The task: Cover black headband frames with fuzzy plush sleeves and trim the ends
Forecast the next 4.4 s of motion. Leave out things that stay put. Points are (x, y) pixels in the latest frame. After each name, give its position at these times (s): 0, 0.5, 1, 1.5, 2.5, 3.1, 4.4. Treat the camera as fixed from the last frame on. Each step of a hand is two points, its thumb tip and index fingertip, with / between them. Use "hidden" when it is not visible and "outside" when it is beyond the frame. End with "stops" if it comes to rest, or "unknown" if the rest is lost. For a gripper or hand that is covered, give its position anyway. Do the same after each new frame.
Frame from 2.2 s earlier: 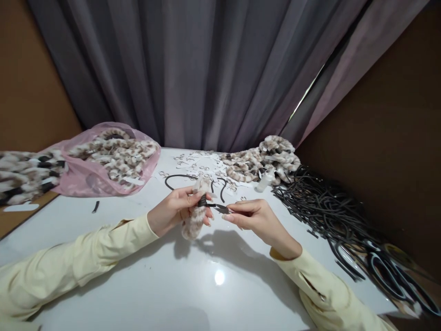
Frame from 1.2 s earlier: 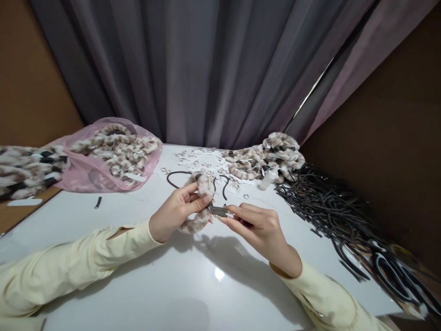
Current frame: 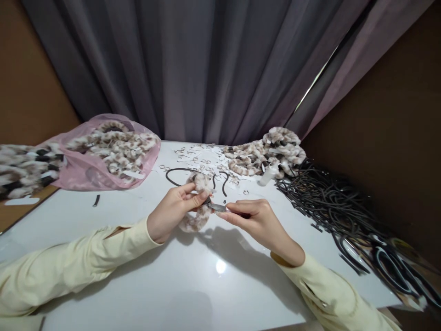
thread snips with pink handles: (222, 209) (225, 207) (227, 208) (225, 210) (218, 210) (217, 202) (218, 195)
left hand: (214, 192)/(211, 195) (214, 193)/(216, 195) (214, 193)/(217, 197) (215, 194)/(218, 197) (213, 193)/(214, 200) (212, 185)/(213, 190) (208, 178)/(209, 185)
right hand: (223, 213)/(226, 223) (230, 215)/(227, 213) (231, 216)/(228, 212) (228, 218)/(225, 213) (218, 215)/(223, 216) (214, 208)/(217, 208) (215, 199)/(232, 215)

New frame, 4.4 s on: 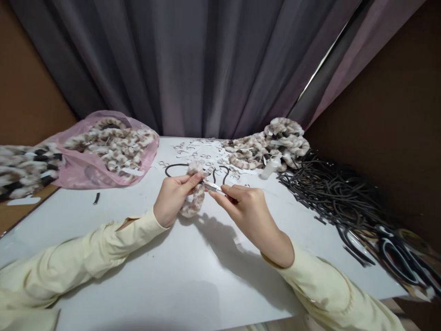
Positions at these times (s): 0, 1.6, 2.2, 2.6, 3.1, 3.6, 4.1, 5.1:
right hand: (213, 194)/(231, 209) (216, 192)/(240, 206) (214, 194)/(231, 207) (214, 195)/(229, 209) (209, 194)/(218, 204) (213, 194)/(230, 207) (213, 194)/(226, 206) (215, 196)/(231, 206)

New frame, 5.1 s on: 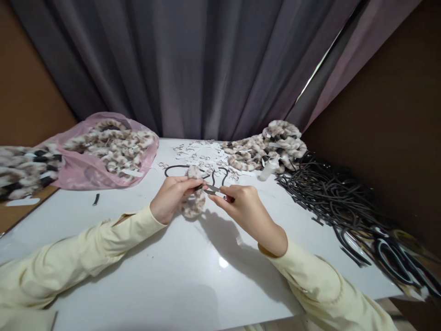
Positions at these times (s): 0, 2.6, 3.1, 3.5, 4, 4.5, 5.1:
thread snips with pink handles: (218, 191) hidden hidden hidden (274, 212) stops
left hand: (205, 181)/(208, 184) (112, 216)/(106, 229) (107, 215)/(80, 232) (118, 227)/(63, 258) (166, 234)/(126, 255) (164, 233)/(120, 254) (168, 233)/(122, 256)

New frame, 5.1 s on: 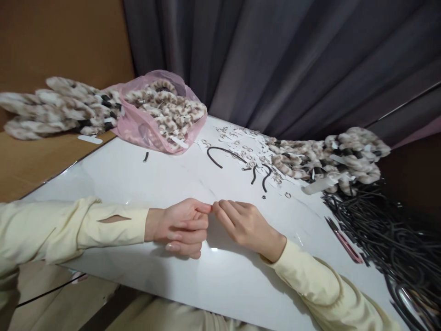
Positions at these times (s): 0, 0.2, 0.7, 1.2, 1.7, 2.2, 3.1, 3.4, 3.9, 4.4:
left hand: (214, 216)/(175, 223) (214, 217)/(176, 224) (215, 217)/(176, 224) (216, 217)/(182, 222) (217, 219)/(183, 224) (217, 218)/(184, 223) (220, 203)/(176, 225) (220, 204)/(174, 224) (223, 210)/(174, 225) (213, 212)/(165, 220)
right hand: (220, 212)/(215, 210) (227, 210)/(216, 212) (230, 209)/(218, 214) (222, 211)/(220, 217) (230, 214)/(216, 218) (219, 212)/(217, 225) (219, 208)/(210, 212) (219, 211)/(207, 211) (222, 203)/(214, 218) (219, 205)/(214, 219)

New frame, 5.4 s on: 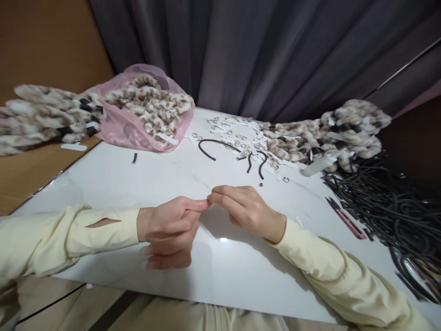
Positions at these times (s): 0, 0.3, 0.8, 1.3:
right hand: (226, 200)/(210, 202) (230, 197)/(210, 201) (225, 199)/(212, 203) (244, 198)/(236, 208)

